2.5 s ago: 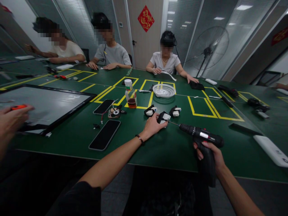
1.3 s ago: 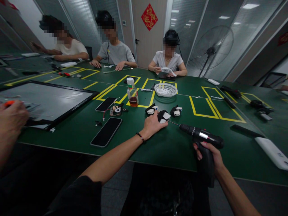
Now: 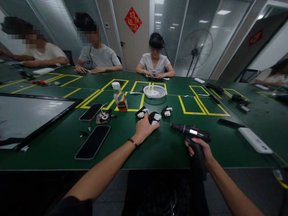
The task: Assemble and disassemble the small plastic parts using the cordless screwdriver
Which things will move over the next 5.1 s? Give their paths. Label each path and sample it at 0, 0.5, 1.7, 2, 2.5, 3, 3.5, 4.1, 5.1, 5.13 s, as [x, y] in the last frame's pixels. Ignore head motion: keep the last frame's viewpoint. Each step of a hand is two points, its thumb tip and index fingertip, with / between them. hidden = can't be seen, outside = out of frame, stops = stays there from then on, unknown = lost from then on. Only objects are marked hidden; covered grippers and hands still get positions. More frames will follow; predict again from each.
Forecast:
left hand: [158, 123]/[150, 116] [158, 122]/[150, 116] [158, 123]/[150, 116] [158, 123]/[150, 116] [158, 123]/[150, 116] [157, 122]/[150, 116] [157, 123]/[150, 116] [155, 119]/[151, 118] [155, 118]/[156, 120] [155, 119]/[156, 120]

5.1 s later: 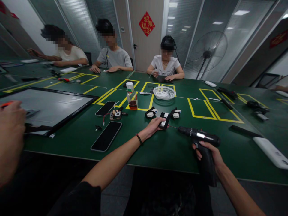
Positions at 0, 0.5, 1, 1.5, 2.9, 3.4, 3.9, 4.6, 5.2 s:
black cordless screwdriver: [201, 140] [219, 135] [218, 131] stops
left hand: [165, 119]/[166, 120] [165, 119]/[164, 119] [165, 119]/[165, 119] [163, 116]/[165, 117] [165, 118]/[165, 116] [167, 122]/[165, 118] [167, 124]/[164, 117] [166, 124]/[162, 116] [166, 124]/[162, 115]
right hand: [201, 142]/[194, 147] [219, 136]/[213, 138] [218, 127]/[226, 136] [172, 120]/[171, 119] [175, 117]/[173, 115] [172, 120]/[170, 118] [171, 122]/[168, 122] stops

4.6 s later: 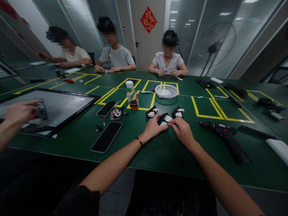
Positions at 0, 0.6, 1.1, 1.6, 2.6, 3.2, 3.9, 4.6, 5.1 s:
black cordless screwdriver: [224, 132] [224, 132] [224, 132] [224, 132] [224, 132] [229, 134] [226, 132] [226, 137] [210, 148]
small black and white plastic assembly: [178, 113] [178, 113] [178, 113] [178, 113] [178, 113] [180, 113] [188, 107] [156, 128] [156, 126]
left hand: [168, 125]/[163, 116] [168, 125]/[163, 116] [167, 126]/[162, 115] [169, 127]/[166, 118] [172, 119]/[167, 110] [183, 111]/[174, 107] [192, 113]/[185, 107] [158, 127]/[159, 127] [159, 129]/[157, 124]
right hand: [171, 124]/[169, 124] [171, 124]/[170, 125] [171, 124]/[169, 125] [170, 123]/[178, 119] [203, 121]/[203, 120] [230, 136]/[237, 133] [227, 138]/[231, 138] [229, 143]/[218, 140] [210, 155]/[203, 156]

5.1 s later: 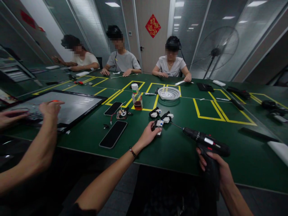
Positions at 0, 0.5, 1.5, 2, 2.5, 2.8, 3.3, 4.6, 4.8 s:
black cordless screwdriver: [207, 146] [201, 151] [202, 149] [202, 149] [202, 148] [202, 147] [202, 145] [202, 149] [202, 149]
right hand: [208, 152]/[201, 153] [201, 157]/[194, 156] [202, 155]/[195, 154] [201, 155]/[194, 155] [203, 153]/[195, 155] [203, 151]/[195, 153] [204, 147]/[195, 151] [202, 153]/[196, 158] [202, 153]/[196, 158]

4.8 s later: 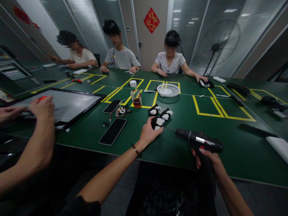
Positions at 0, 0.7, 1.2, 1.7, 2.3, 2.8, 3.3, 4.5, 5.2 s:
left hand: [162, 128]/[156, 117] [162, 127]/[156, 117] [162, 127]/[156, 118] [162, 125]/[158, 120] [162, 125]/[159, 120] [161, 124]/[163, 121] [164, 127]/[158, 118] [163, 128]/[157, 117] [163, 128]/[156, 116]

